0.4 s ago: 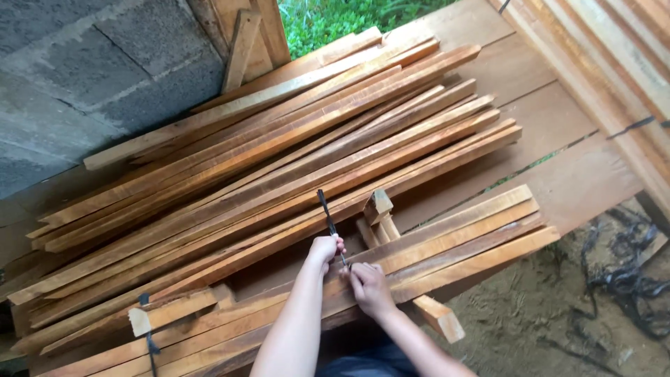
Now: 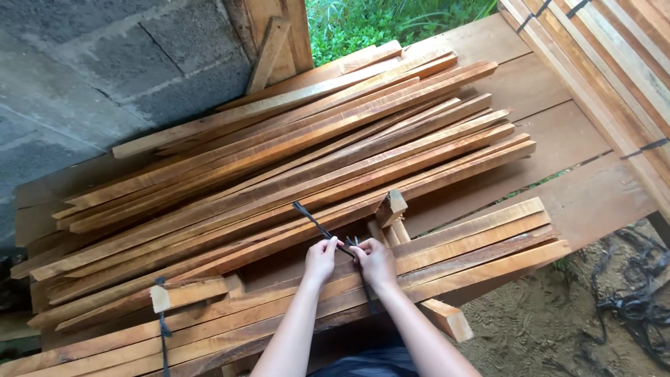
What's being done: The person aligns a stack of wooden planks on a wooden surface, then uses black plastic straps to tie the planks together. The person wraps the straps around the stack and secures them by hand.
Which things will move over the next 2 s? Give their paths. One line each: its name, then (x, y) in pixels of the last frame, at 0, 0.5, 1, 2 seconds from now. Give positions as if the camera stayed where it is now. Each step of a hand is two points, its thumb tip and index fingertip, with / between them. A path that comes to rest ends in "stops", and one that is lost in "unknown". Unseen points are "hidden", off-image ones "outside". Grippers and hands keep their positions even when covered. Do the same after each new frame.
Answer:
left hand: (336, 238)/(340, 246) (342, 240)/(345, 248) (357, 236)/(360, 242) (352, 254)/(352, 254)

